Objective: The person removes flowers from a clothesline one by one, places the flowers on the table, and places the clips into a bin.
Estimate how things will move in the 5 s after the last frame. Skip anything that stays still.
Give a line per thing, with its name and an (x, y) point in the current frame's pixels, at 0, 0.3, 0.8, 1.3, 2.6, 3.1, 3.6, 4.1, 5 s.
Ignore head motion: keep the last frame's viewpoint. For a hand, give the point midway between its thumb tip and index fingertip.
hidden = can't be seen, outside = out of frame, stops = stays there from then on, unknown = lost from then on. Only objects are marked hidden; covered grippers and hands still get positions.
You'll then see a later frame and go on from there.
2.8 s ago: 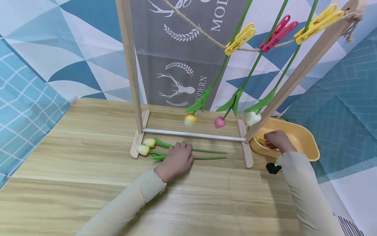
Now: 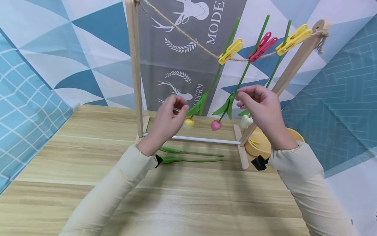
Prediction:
yellow-orange tulip: (207, 93) (207, 93) (207, 93) (207, 93) (206, 109) (196, 113) (214, 72) (207, 83) (168, 123)
yellow clothespin: (231, 51) (231, 51) (231, 51) (231, 51) (230, 55) (234, 54) (258, 39) (265, 54) (273, 96)
left hand: (183, 105) (189, 96) (198, 83) (210, 75) (225, 74) (222, 74) (208, 83) (202, 92) (194, 124)
right hand: (236, 92) (237, 80) (239, 56) (233, 43) (234, 44) (240, 43) (268, 30) (276, 46) (281, 91)

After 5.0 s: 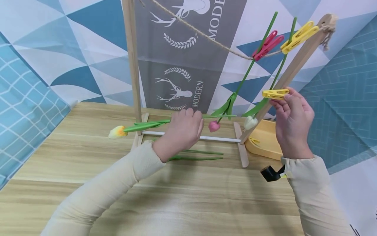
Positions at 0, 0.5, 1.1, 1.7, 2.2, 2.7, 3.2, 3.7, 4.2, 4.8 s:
yellow-orange tulip: (167, 121) (164, 135) (163, 150) (168, 158) (169, 161) stops
yellow clothespin: (275, 94) (285, 108) (285, 121) (281, 127) (276, 129) (271, 130) (263, 131) (255, 132) (254, 134) (253, 136)
left hand: (194, 122) (190, 137) (188, 151) (190, 163) (192, 166) (193, 168) (191, 169) stops
right hand: (284, 89) (294, 105) (292, 118) (287, 126) (280, 128) (275, 128) (267, 129) (260, 130) (259, 131) (258, 136)

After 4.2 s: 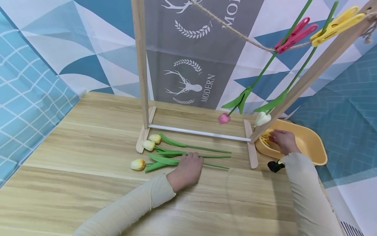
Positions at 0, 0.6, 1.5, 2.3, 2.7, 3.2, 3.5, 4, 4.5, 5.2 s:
left hand: (195, 168) (195, 168) (195, 166) (194, 166) (194, 159) (192, 144) (195, 138) (201, 126) (207, 115) (231, 91)
right hand: (272, 131) (270, 136) (270, 133) (269, 132) (267, 132) (266, 129) (265, 125) (263, 114) (269, 99) (297, 57)

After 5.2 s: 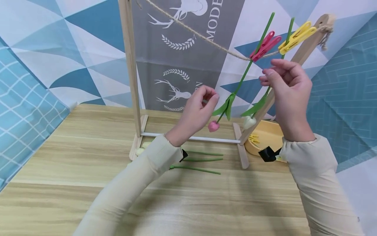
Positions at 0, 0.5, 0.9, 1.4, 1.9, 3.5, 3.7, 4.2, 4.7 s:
pink tulip: (234, 94) (234, 94) (234, 94) (249, 66) (251, 65) (253, 76) (250, 81) (245, 90) (243, 102)
red clothespin: (266, 47) (266, 47) (266, 47) (264, 46) (266, 47) (319, 25) (330, 29) (326, 65) (316, 86)
left hand: (215, 96) (229, 81) (239, 71) (248, 68) (249, 69) (248, 83) (245, 87) (239, 97) (237, 108)
right hand: (268, 65) (273, 44) (275, 36) (269, 37) (270, 33) (339, 13) (348, 20) (337, 59) (328, 80)

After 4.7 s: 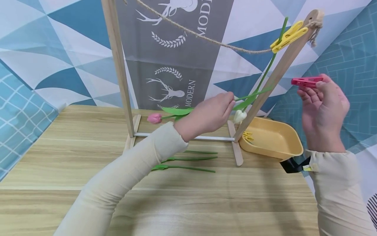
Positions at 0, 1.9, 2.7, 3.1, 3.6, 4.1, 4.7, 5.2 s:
pink tulip: (235, 100) (171, 137) (170, 144) (170, 148) (168, 154) (169, 159) (168, 166) (166, 170)
red clothespin: (307, 82) (283, 119) (270, 125) (266, 126) (264, 128) (264, 129) (261, 130) (258, 132)
left hand: (229, 106) (198, 141) (196, 147) (193, 151) (190, 157) (190, 162) (188, 168) (188, 172)
right hand: (318, 76) (289, 116) (275, 122) (271, 123) (268, 125) (269, 127) (265, 128) (260, 129)

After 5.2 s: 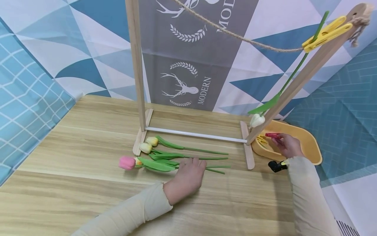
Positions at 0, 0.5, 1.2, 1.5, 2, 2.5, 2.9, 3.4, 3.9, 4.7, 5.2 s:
pink tulip: (176, 167) (176, 168) (174, 167) (173, 170) (172, 169) (171, 168) (171, 168) (171, 169) (159, 171) stops
red clothespin: (273, 136) (271, 136) (269, 138) (269, 138) (268, 138) (267, 138) (266, 139) (266, 140) (265, 140) (265, 140) hidden
left hand: (197, 172) (196, 173) (194, 174) (194, 174) (194, 173) (193, 173) (192, 172) (192, 173) (193, 170) (195, 155) (202, 144)
right hand: (276, 133) (272, 134) (270, 136) (269, 136) (268, 137) (268, 139) (267, 141) (269, 141) (273, 134) (267, 135) (264, 137)

